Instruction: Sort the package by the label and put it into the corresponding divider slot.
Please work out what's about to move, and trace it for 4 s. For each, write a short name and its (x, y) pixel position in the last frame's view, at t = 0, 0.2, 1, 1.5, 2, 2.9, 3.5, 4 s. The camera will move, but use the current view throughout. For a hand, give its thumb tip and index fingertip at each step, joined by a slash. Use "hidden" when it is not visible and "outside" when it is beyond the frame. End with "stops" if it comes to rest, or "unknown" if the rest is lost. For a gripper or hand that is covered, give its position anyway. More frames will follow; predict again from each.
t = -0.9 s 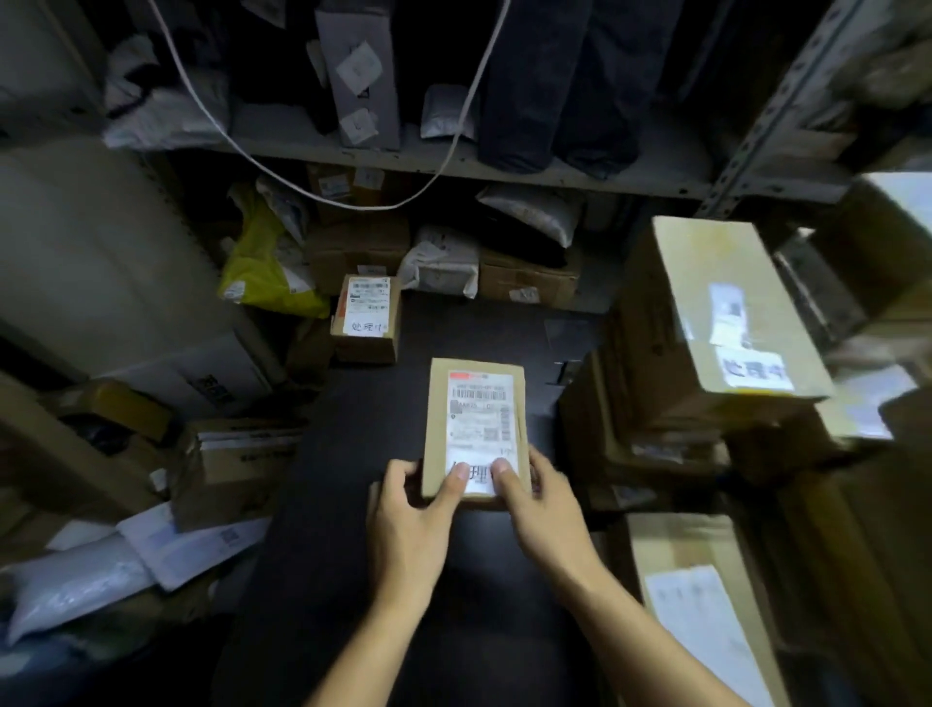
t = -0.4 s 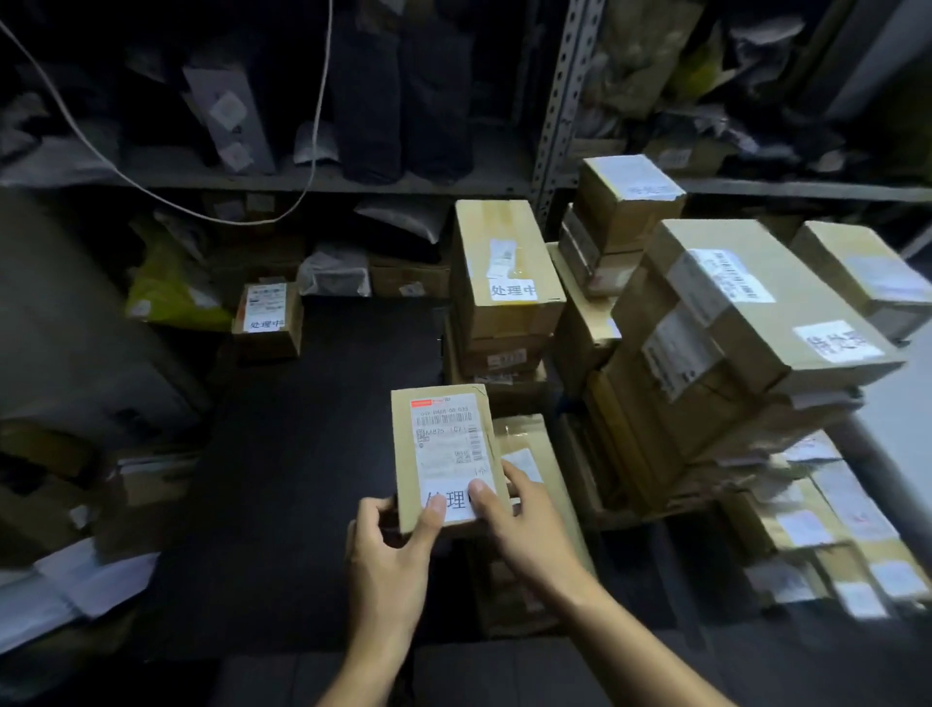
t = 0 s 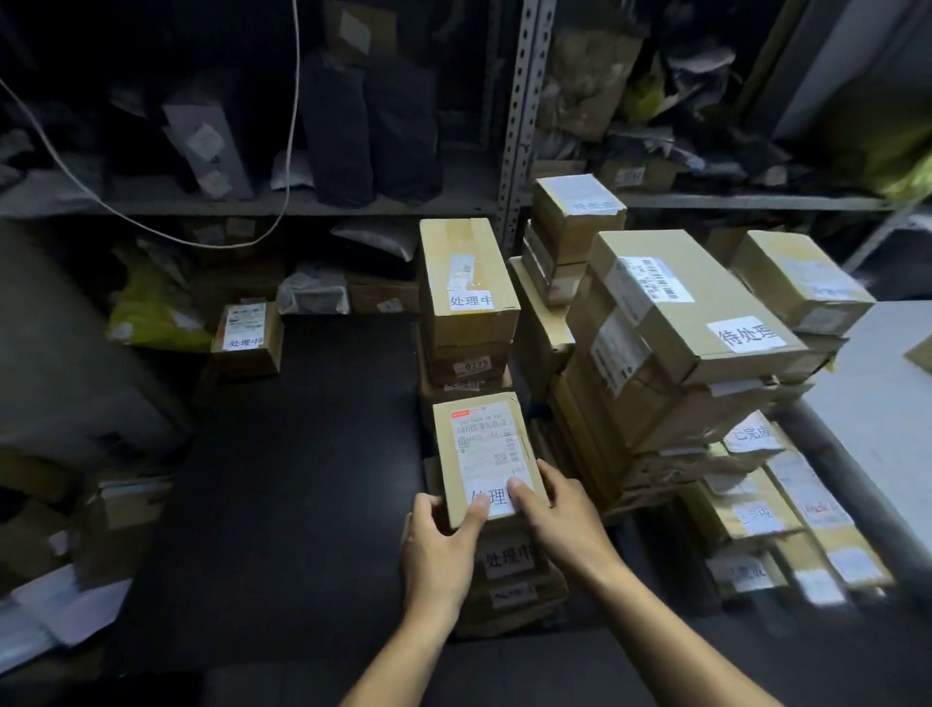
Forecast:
flat cardboard box with red-logo shipping label: (488, 456) (495, 460) (462, 436) (462, 436) (462, 436) (462, 436) hidden hidden
small cardboard box with orange stripe and white label: (246, 334) (246, 334) (246, 334) (246, 334) (242, 330) (324, 406) (489, 409) (494, 412)
left hand: (484, 497)/(458, 514) (488, 495)/(462, 509) (326, 398)/(294, 392) (204, 334)/(188, 340) (231, 347)/(223, 346) (303, 442)/(289, 450) (480, 450)/(454, 449) (485, 453)/(450, 444)
right hand: (510, 478)/(513, 461) (512, 479)/(519, 463) (361, 386)/(384, 349) (254, 334)/(285, 329) (248, 341)/(256, 342) (349, 425)/(360, 415) (518, 431)/(522, 422) (520, 436)/(527, 414)

